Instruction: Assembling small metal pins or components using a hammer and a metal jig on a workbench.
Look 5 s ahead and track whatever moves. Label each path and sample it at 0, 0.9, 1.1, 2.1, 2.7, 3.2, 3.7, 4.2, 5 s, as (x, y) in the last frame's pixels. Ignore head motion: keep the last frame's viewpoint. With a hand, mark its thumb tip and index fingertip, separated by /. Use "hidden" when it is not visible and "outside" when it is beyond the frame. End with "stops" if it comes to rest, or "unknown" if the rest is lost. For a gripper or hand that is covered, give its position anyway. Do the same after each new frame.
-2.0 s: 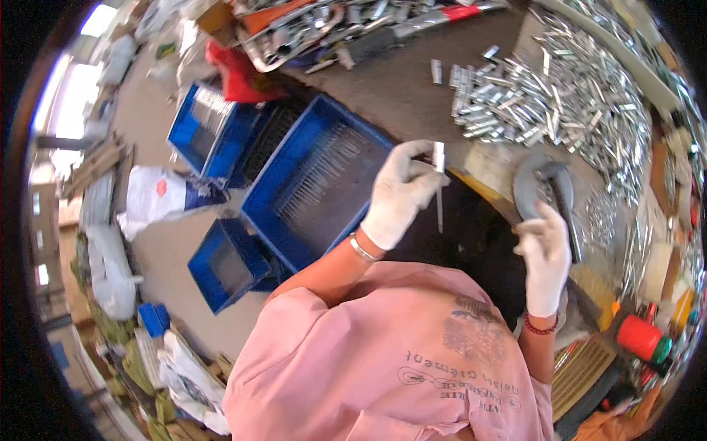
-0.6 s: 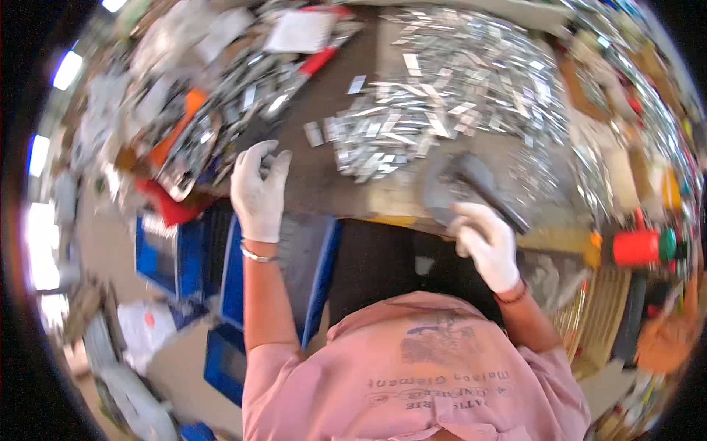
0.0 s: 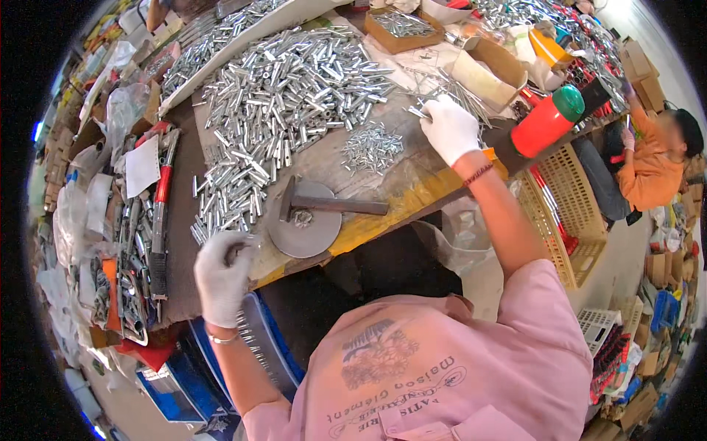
hammer with dark handle: (326, 204) (326, 204) (326, 204) (326, 204) (326, 204) (326, 204) (307, 200) (319, 240) (318, 203)
silver metal sleeve: (245, 239) (297, 245) (297, 243) (299, 246) (301, 245) (298, 244) (303, 241) (300, 244) (301, 247)
thin metal rod: (419, 112) (314, 238) (314, 236) (326, 231) (326, 231) (326, 230) (326, 230) (319, 241) (325, 263)
left hand: (244, 249)/(243, 239) (298, 255)/(293, 250) (297, 252)/(292, 247) (297, 252)/(294, 247) (299, 253)/(296, 247) (302, 252)/(297, 248) (303, 252)/(297, 248) (302, 252)/(296, 247) (297, 259)/(290, 242)
right hand: (426, 118)/(429, 117) (333, 230)/(332, 231) (331, 230)/(330, 231) (375, 167)/(373, 167) (359, 184)/(358, 181) (309, 238)/(308, 237) (338, 210)/(324, 192) (360, 243)/(330, 232) (339, 271)/(337, 265)

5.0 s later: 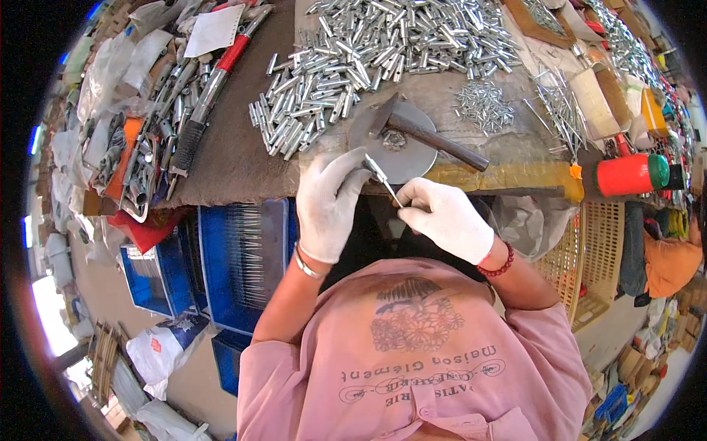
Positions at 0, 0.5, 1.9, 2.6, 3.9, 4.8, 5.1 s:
silver metal sleeve: (376, 169) (361, 176) hidden hidden hidden hidden hidden
thin metal rod: (394, 196) (378, 213) hidden hidden hidden hidden hidden
thin metal rod: hidden hidden hidden hidden (396, 164) (393, 166) (411, 165)
left hand: (366, 179)/(368, 159) (364, 197)/(346, 164) (207, 221)/(205, 223) (295, 132)/(290, 127) (371, 171)/(369, 164) (372, 174)/(373, 167) (373, 175)/(372, 169)
right hand: (405, 211)/(404, 204) (383, 233)/(381, 222) (426, 178)/(410, 149) (502, 135)/(501, 127) (418, 166)/(416, 166) (413, 163)/(412, 160) (481, 126)/(478, 123)

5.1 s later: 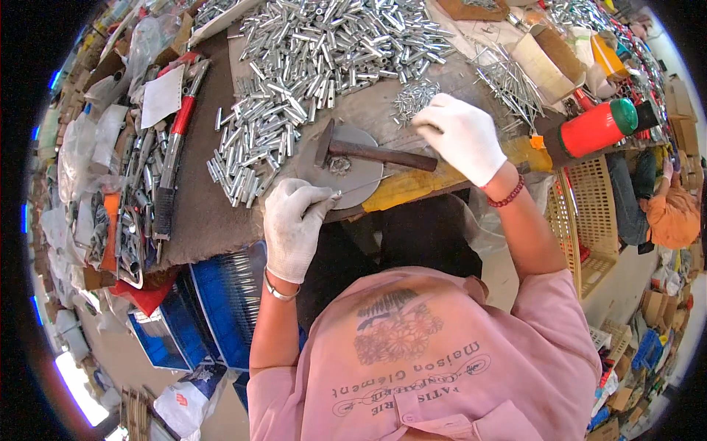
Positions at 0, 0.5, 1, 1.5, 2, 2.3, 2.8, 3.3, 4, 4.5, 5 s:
hammer with dark handle: (370, 152) (370, 152) (370, 152) (370, 152) (361, 147) (371, 171) (361, 190) (359, 179) (398, 167) (369, 159) (365, 147)
thin metal rod: (363, 184) (366, 184) hidden hidden hidden (362, 186) hidden hidden (370, 181) (366, 184) (355, 209)
right hand: (426, 126)/(422, 124) (387, 137)/(383, 136) (345, 180)/(317, 163) (343, 200)/(317, 182) (391, 164)/(374, 139) (409, 193)/(376, 172) (411, 205)/(376, 187) (407, 200)/(373, 181) (417, 197)/(388, 176) (393, 183)/(372, 154) (374, 221)/(374, 213)

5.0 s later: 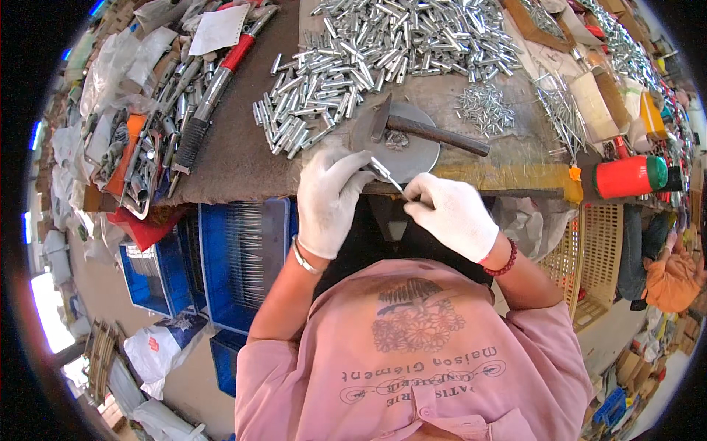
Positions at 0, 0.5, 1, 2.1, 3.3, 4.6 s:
silver metal sleeve: (379, 168) (362, 178) (252, 235) hidden hidden hidden
thin metal rod: (398, 187) (379, 214) hidden hidden hidden hidden
silver metal sleeve: hidden hidden hidden hidden (352, 159) (375, 163)
thin metal rod: hidden hidden hidden hidden (542, 107) (400, 162)
left hand: (371, 181)/(373, 167) (364, 197)/(343, 162) (258, 241)/(249, 238) (189, 206)/(192, 202) (343, 162)/(348, 142) (368, 172)/(367, 164)
right hand: (413, 205)/(415, 197) (383, 236)/(381, 225) (438, 167)/(425, 140) (428, 181)/(412, 162) (546, 118)/(548, 116) (423, 169)/(413, 163)

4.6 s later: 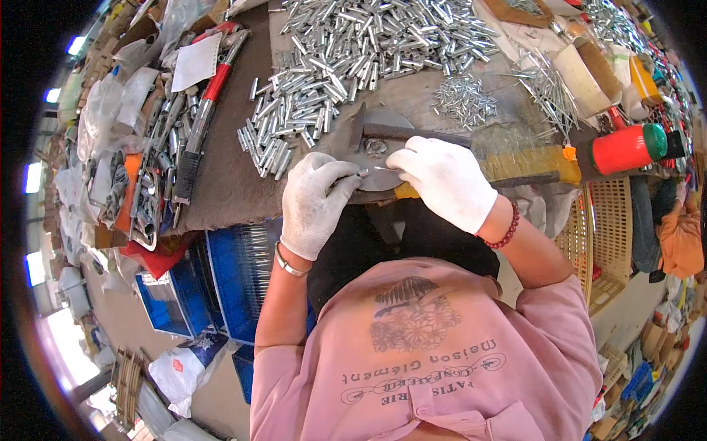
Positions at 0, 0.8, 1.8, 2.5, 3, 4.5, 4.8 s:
silver metal sleeve: (360, 173) (362, 175) (366, 176) (365, 176) (368, 174) (369, 178) (349, 188)
thin metal rod: (383, 169) (377, 172) (397, 169) (398, 169) (399, 169) (388, 209) (367, 219)
left hand: (354, 183)/(352, 175) (357, 183)/(354, 175) (359, 183)/(354, 181) (359, 183)/(358, 179) (359, 183)/(358, 178) (357, 201)/(344, 168) (357, 209)/(331, 178)
right hand: (407, 173)/(396, 168) (402, 175)/(399, 175) (395, 98)/(397, 98) (380, 173)/(381, 171) (420, 144)/(407, 125) (396, 228)/(388, 222) (379, 244)/(372, 227)

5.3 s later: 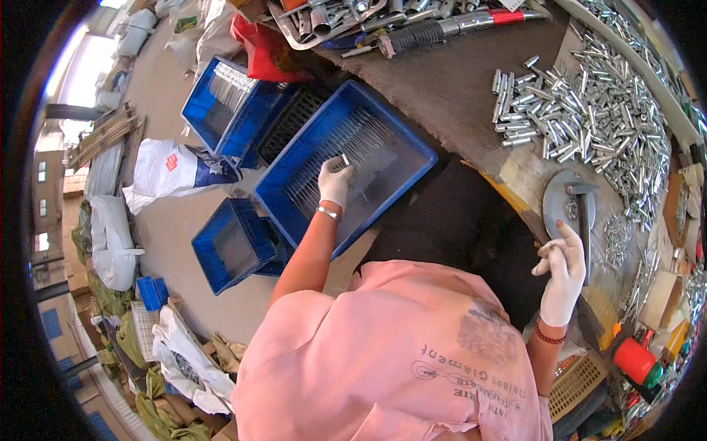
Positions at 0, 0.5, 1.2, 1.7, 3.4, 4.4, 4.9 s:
silver metal sleeve: hidden hidden hidden (532, 184) (538, 210) stops
left hand: (354, 166)/(342, 157) (326, 154)/(316, 151) (503, 133)/(506, 119) (522, 183)/(533, 179) (529, 209)/(536, 205) (532, 213)/(538, 211) (529, 214)/(535, 211)
right hand: (555, 247)/(557, 222) (557, 247)/(556, 226) (538, 257)/(535, 237) (621, 300)/(622, 297) (560, 241)/(561, 238) (596, 223)/(598, 223) (550, 225)/(557, 227)

